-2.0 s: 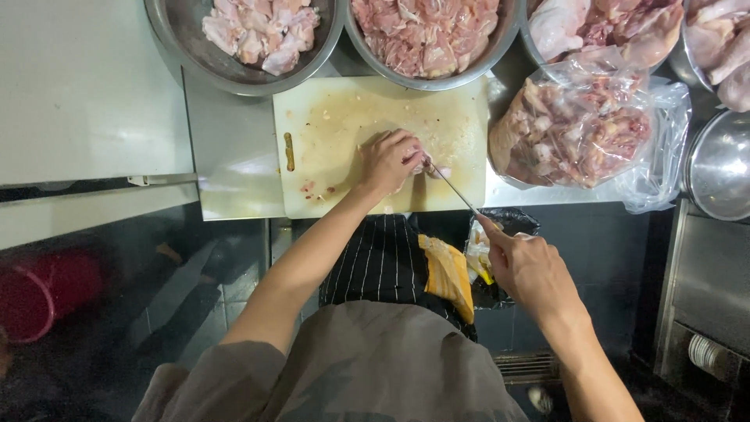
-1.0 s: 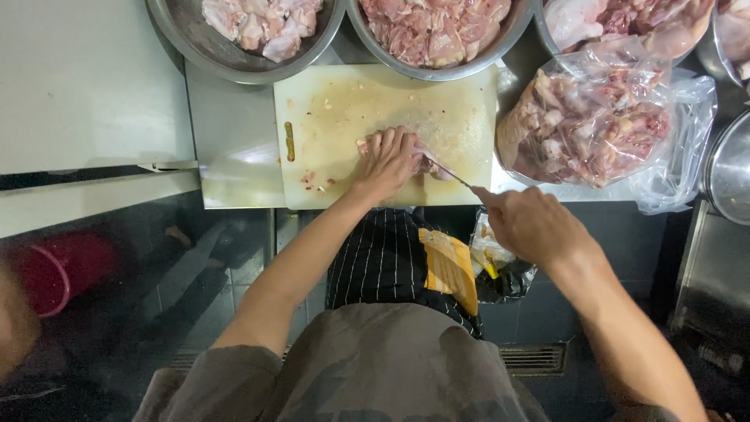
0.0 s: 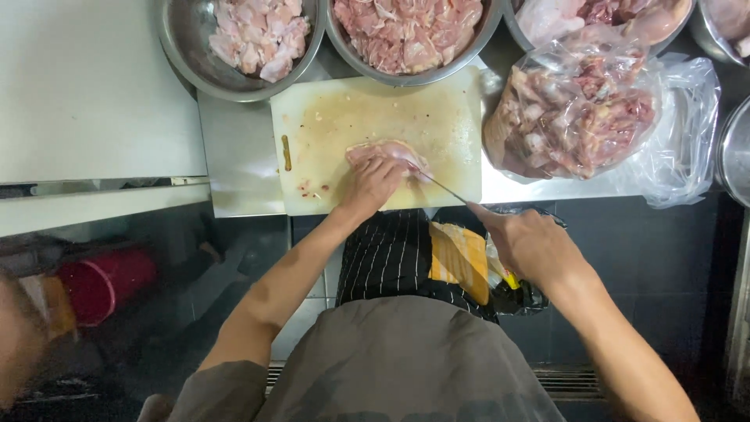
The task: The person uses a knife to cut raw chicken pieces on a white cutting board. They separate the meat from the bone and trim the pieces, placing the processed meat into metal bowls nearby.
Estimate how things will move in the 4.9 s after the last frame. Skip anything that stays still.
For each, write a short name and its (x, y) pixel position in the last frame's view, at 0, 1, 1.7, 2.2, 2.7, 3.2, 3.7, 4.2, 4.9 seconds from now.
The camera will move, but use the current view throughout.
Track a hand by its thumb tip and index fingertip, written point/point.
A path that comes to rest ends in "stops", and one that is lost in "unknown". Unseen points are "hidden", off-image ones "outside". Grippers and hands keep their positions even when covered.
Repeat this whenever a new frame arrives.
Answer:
yellow-handled knife: (459, 198) (435, 209) (476, 207) (481, 216) (471, 208) (457, 199) (445, 193) (447, 191) (455, 196)
raw chicken leg piece: (387, 157) (400, 162) (395, 154) (401, 157) (393, 166) (397, 164) stops
left hand: (400, 176)/(403, 171) (396, 158)/(398, 148) (392, 157)/(393, 143) (393, 165)/(386, 147) (380, 171)/(375, 173) (376, 159)/(374, 167) (376, 155)/(375, 155) (382, 150)/(380, 154) (395, 158)/(399, 145)
right hand: (498, 230)/(476, 212) (461, 255)/(435, 221) (501, 263)/(481, 233) (504, 265)/(488, 235) (501, 238)/(476, 220) (490, 231)/(467, 215) (473, 225)/(450, 209) (485, 224)/(453, 199) (500, 233)/(474, 212)

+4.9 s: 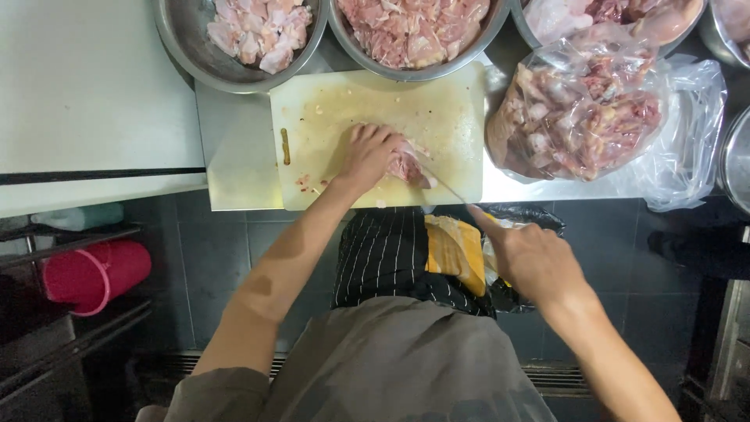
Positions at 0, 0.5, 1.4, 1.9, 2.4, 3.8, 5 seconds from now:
yellow-handled knife: (459, 198) (466, 205) (451, 199) (471, 190) (515, 186) (444, 184) (418, 175)
raw chicken leg piece: (404, 162) (409, 160) (409, 159) (410, 160) (377, 152) (375, 162) (392, 158)
left hand: (398, 156)/(403, 143) (401, 151)/(402, 147) (397, 141)/(397, 142) (396, 141)/(395, 147) (408, 173)/(424, 162) (394, 203)/(380, 200) (386, 175)/(379, 196)
right hand: (504, 238)/(478, 215) (505, 239)/(478, 219) (483, 231)/(459, 214) (518, 225)/(480, 204) (544, 231)/(526, 197) (466, 225)/(456, 195) (435, 226)/(424, 196)

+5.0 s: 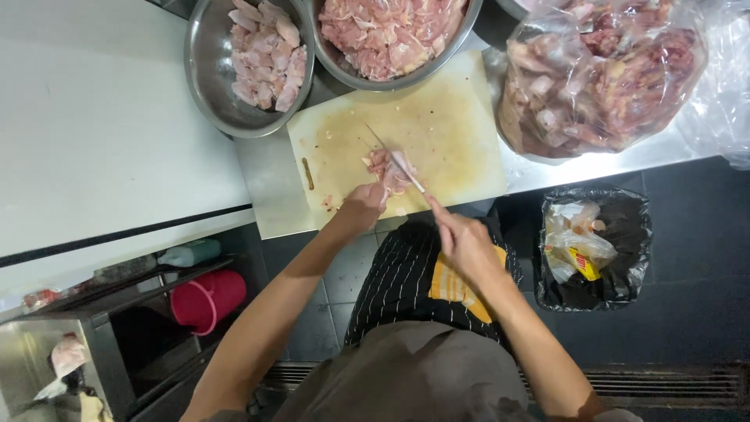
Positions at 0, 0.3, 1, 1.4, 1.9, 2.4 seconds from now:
yellow-handled knife: (415, 184) (408, 180) (419, 184) (430, 188) (457, 185) (405, 190)
raw chicken leg piece: (390, 171) (385, 168) (398, 167) (397, 174) (405, 179) (394, 175)
left hand: (385, 189)/(385, 210) (373, 179)/(378, 196) (395, 194)/(389, 206) (400, 196)/(390, 194) (395, 160)/(389, 169) (374, 169)/(372, 182)
right hand: (442, 233)/(424, 204) (432, 225)/(417, 195) (453, 235)/(433, 201) (457, 225)/(442, 196) (480, 233)/(469, 201) (430, 241)/(419, 208)

